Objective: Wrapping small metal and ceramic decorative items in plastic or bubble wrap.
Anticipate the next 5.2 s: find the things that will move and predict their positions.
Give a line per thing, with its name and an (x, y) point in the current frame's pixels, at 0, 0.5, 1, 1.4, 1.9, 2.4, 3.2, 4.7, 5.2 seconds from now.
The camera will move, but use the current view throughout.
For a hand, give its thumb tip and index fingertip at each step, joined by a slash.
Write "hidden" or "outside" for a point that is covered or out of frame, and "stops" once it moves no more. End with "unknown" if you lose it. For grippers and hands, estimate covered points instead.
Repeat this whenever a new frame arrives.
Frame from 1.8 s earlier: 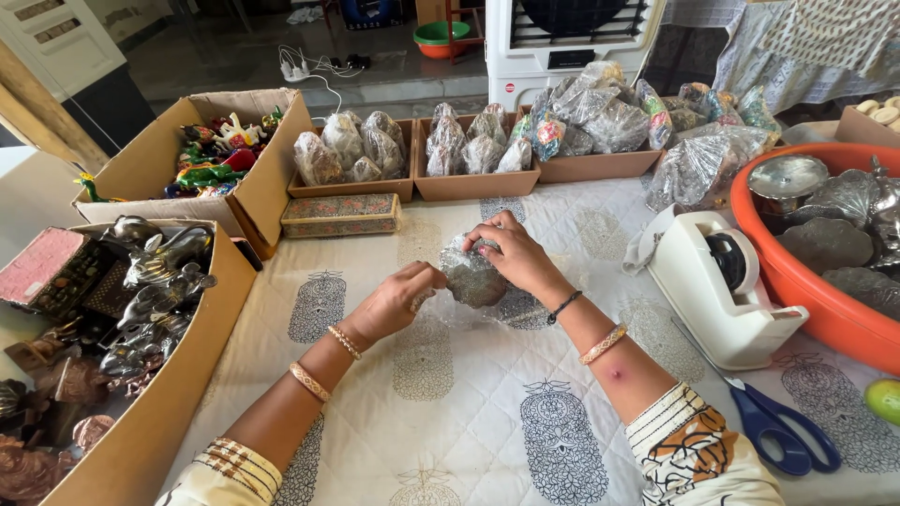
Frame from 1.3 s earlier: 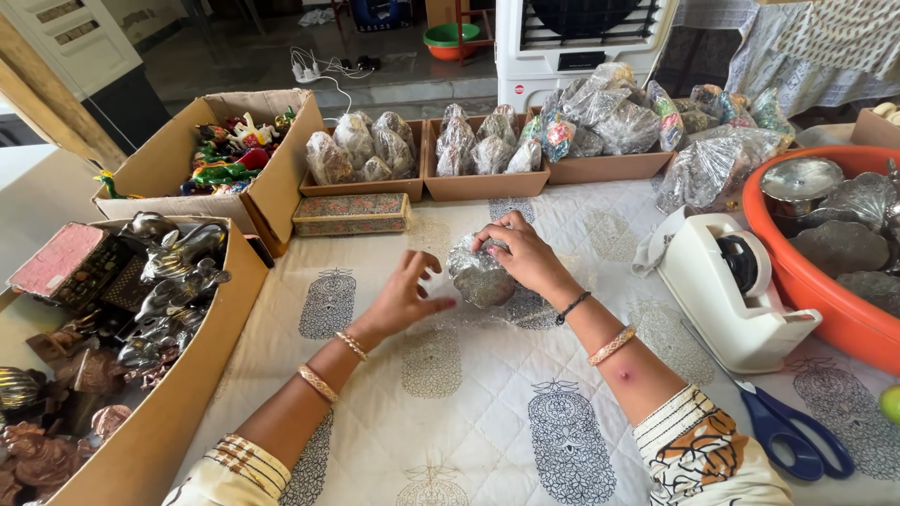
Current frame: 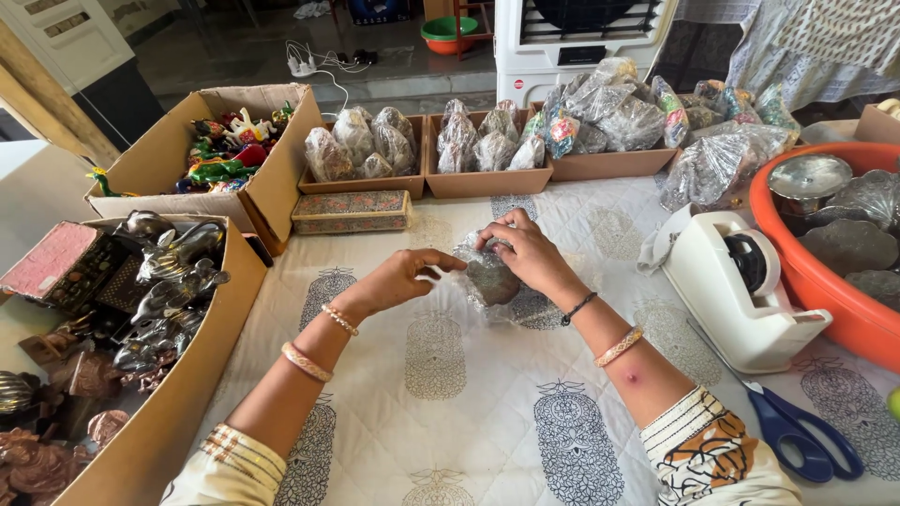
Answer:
left hand: (435, 289)/(464, 266) (473, 267)/(476, 257) (479, 260)/(484, 252) (482, 261)/(486, 227) (482, 259)/(484, 241) (487, 258)/(489, 246) (483, 255)/(474, 245) (490, 257)/(487, 247) (491, 254)/(479, 235)
right hand: (496, 251)/(481, 245) (500, 252)/(484, 240) (496, 252)/(494, 236) (502, 251)/(496, 240) (495, 259)/(494, 249) (494, 253)/(498, 225) (497, 251)/(506, 230) (500, 251)/(502, 238) (500, 250)/(501, 239)

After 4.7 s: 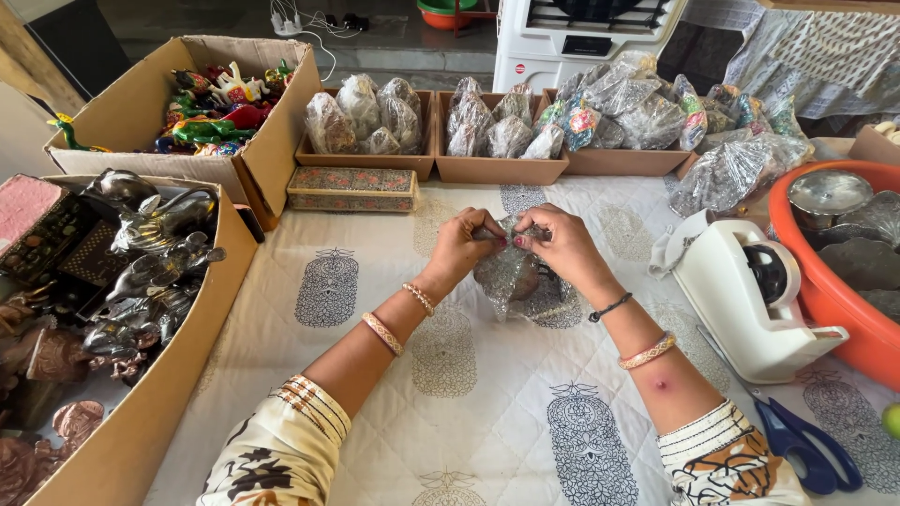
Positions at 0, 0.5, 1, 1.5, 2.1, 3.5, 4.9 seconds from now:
clear plastic wrap sheet: (509, 268) (510, 269) (511, 273) (528, 269) (530, 266) (519, 266) (519, 290)
left hand: (504, 248)/(502, 236) (505, 244)/(495, 223) (505, 242)/(519, 226) (504, 241)/(520, 228) (504, 241)/(521, 227) (502, 240)/(520, 227) (500, 276)/(529, 224)
right hand: (517, 242)/(521, 229) (518, 242)/(519, 229) (509, 254)/(534, 242) (503, 319)/(522, 323) (510, 311)/(543, 309) (527, 280)/(533, 276) (536, 267)/(543, 263)

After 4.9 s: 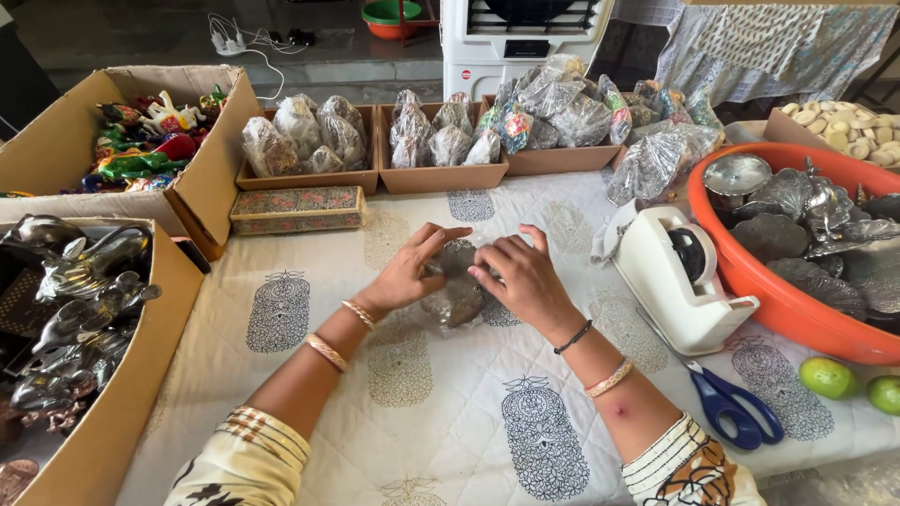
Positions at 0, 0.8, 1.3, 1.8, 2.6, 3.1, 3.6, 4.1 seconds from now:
clear plastic wrap sheet: (454, 291) (466, 246) stops
crumpled clear plastic sheet: hidden hidden hidden outside (780, 493) (724, 431) (628, 401) (636, 445)
left hand: (443, 279)/(465, 226) (404, 272)/(422, 247) (423, 252)/(430, 241) (524, 321)/(536, 312) (769, 456)/(793, 427) (673, 352)/(678, 343) (593, 300)/(614, 296) (634, 385)/(651, 381)
right hand: (476, 266)/(483, 262) (490, 270)/(501, 263) (544, 296)/(554, 281) outside (848, 497)/(846, 449) outside/(823, 499) outside (657, 490)/(716, 435)

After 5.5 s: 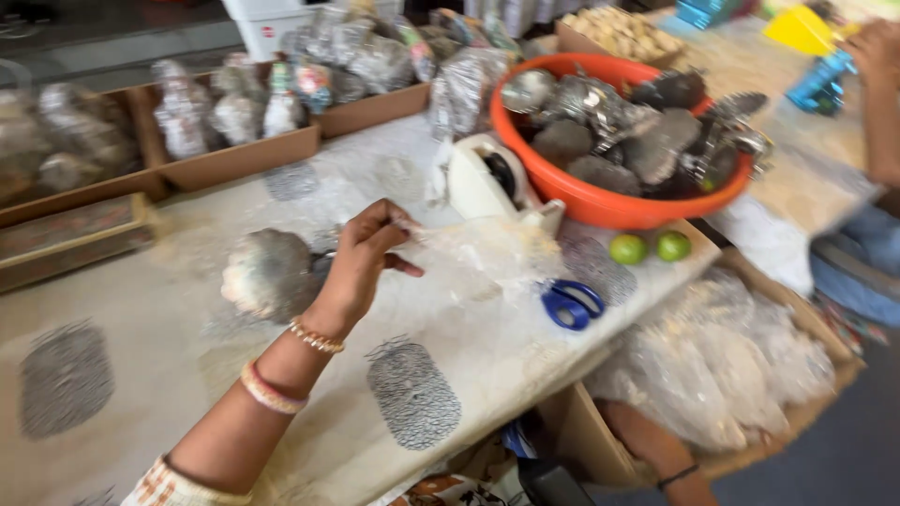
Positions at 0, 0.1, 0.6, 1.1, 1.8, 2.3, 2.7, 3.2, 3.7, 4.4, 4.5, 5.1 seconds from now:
scalloped metal dish with pedestal: (270, 275) (270, 275) (270, 275) (270, 275) (345, 237) (361, 199) (471, 82) (599, 128) (584, 128) stops
clear plastic wrap sheet: (302, 232) (302, 232) (302, 232) (302, 232) (302, 232) (302, 232) (302, 232) (302, 232) (302, 232) (633, 262) (618, 327) hidden
crumpled clear plastic sheet: (485, 256) (465, 254) (247, 286) (281, 273) (326, 272) (338, 280) (337, 288) (338, 293) (338, 291) (350, 238) (359, 246) (357, 241)
left hand: (401, 229)/(408, 231) (365, 222)/(371, 219) (153, 214)/(148, 205) (204, 219)/(178, 207) (273, 240)/(268, 225) (297, 251)/(305, 235) (305, 262)/(316, 246) (310, 263)/(320, 249) (312, 256)/(313, 258) (275, 224)/(277, 214) (272, 224)/(271, 214) (267, 220)/(266, 212)
right hand: (605, 417)/(586, 408) (598, 414)/(581, 401) (560, 324)/(546, 315) (331, 261)/(318, 223) (384, 234)/(377, 225) (395, 213)/(380, 213) (485, 137)/(476, 125) (624, 155)/(634, 153) (385, 227)/(382, 180) (635, 308)/(645, 301) (638, 357)/(643, 343) (623, 333)/(616, 321)

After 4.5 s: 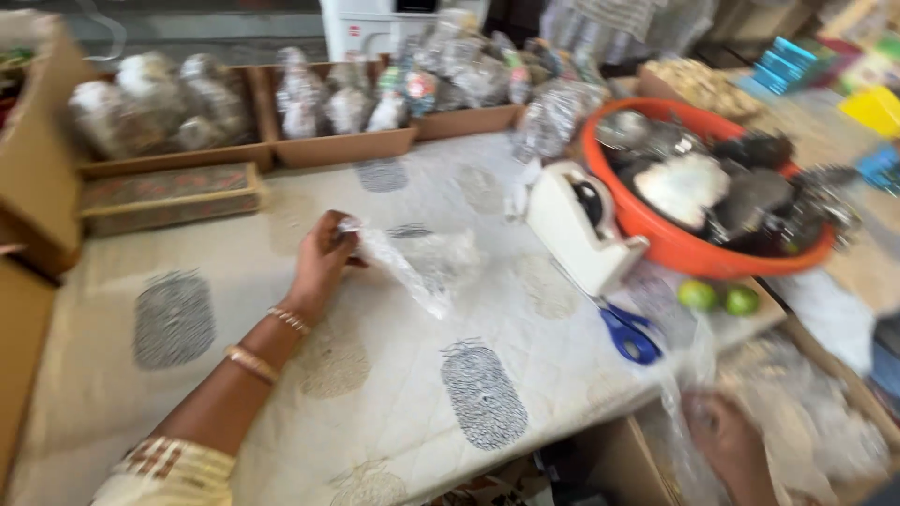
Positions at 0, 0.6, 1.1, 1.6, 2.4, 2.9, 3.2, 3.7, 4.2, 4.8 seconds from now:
crumpled clear plastic sheet: (425, 264) (415, 264) (392, 265) (403, 225) (390, 251) (393, 242) (381, 227) (357, 243) (395, 248) (393, 246)
left hand: (357, 236)/(357, 226) (352, 231)/(352, 223) (356, 225)/(347, 210) (346, 218)/(352, 221) (340, 215)/(351, 200) (321, 226)/(332, 216) (414, 280)/(416, 264) (286, 221)/(290, 221) (418, 274)/(393, 225) (422, 285)/(399, 231)
right hand: (699, 419)/(704, 405) (674, 388)/(667, 374) (381, 316)/(378, 240) (421, 186)/(412, 169) (417, 202)/(411, 197) (444, 208)/(441, 200) (419, 196)/(411, 184) (414, 296)/(397, 283) (425, 191)/(422, 193) (434, 196)/(419, 186)

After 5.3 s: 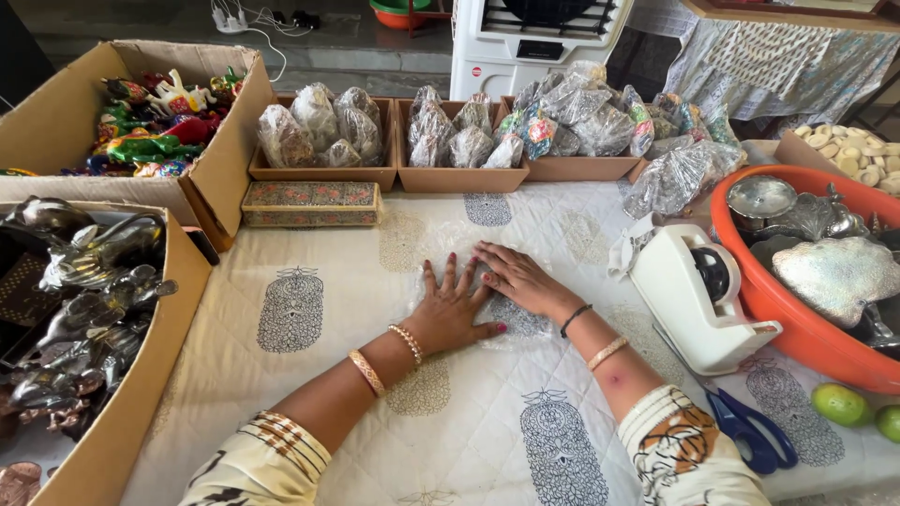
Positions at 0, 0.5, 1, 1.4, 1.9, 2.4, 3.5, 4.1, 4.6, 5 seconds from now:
small round silver dish: (761, 197) (761, 197) (761, 197) (761, 197) (757, 190) (755, 186) outside hidden hidden hidden
dark ribbed metal dish: hidden hidden hidden hidden hidden hidden (749, 199) (749, 199) (736, 198) (778, 130)
left hand: (504, 330)/(489, 274) (472, 349)/(472, 292) (455, 276)/(429, 281) (502, 301)/(492, 254) (503, 301)/(491, 256) (504, 306)/(490, 261) (503, 309)/(492, 263) (502, 307)/(491, 261) stops
right hand: (483, 278)/(472, 247) (494, 267)/(494, 233) (492, 262)/(496, 229) (503, 261)/(500, 229) (709, 145)/(719, 134) (765, 169)/(763, 177) outside (877, 141)/(862, 138) (755, 182)/(756, 180) (789, 138)/(785, 133)

